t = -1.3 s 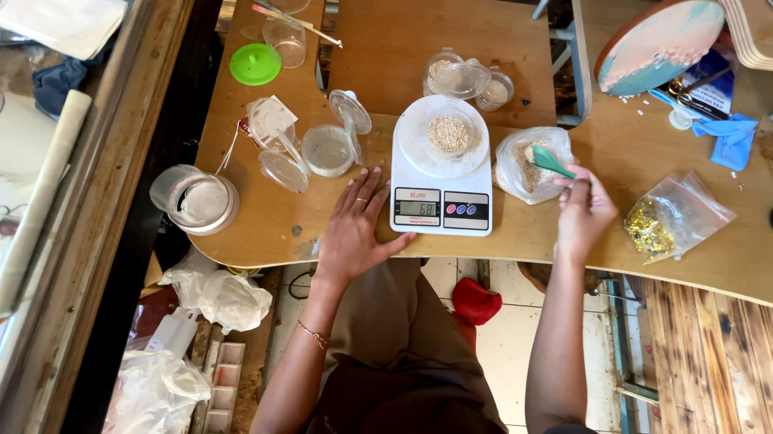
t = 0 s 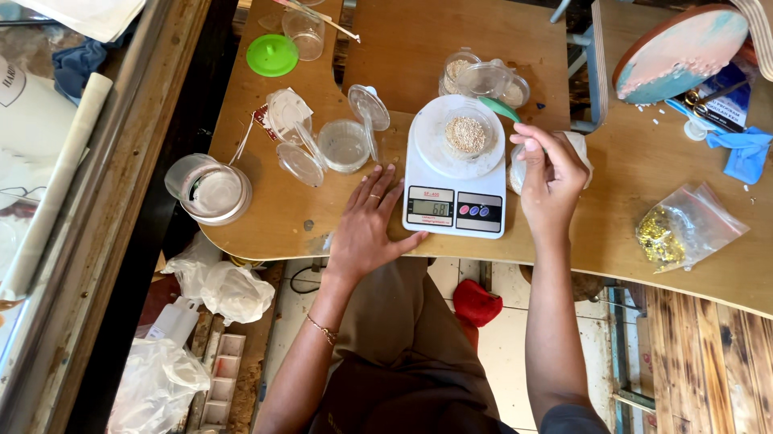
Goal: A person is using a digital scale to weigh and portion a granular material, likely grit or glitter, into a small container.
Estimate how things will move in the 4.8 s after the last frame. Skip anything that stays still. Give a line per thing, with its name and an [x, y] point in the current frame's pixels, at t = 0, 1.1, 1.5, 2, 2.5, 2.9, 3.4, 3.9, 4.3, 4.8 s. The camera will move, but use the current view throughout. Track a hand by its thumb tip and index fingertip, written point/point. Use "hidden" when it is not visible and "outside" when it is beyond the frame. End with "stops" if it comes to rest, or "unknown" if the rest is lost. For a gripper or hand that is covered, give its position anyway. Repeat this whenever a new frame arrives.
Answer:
green plastic spoon: [508, 115] [568, 172] [578, 172] [524, 132] [496, 125] [513, 127] [522, 133] [524, 131] [515, 137] [492, 137]
right hand: [533, 135]/[520, 123] [600, 171]/[578, 174] [622, 173]/[597, 172] [571, 124]/[543, 130] [533, 116]/[509, 125] [545, 124]/[524, 133] [556, 145]/[534, 149] [554, 155]/[542, 140] [546, 154]/[530, 144] [523, 143]/[505, 140]

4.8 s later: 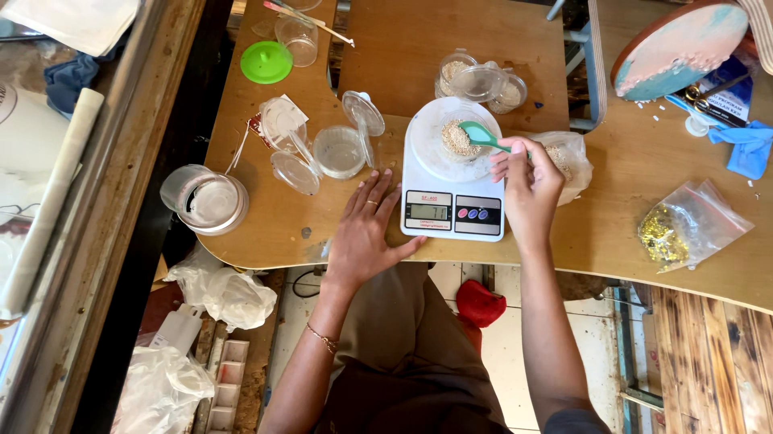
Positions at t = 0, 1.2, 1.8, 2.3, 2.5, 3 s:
green plastic spoon: [488, 140] [551, 142] [583, 164] [533, 138] [571, 170] [578, 186]
right hand: [520, 145]/[502, 142] [593, 153]/[575, 147] [607, 179]/[590, 173] [575, 153]/[557, 148] [598, 179]/[585, 171] [488, 173]/[538, 123]

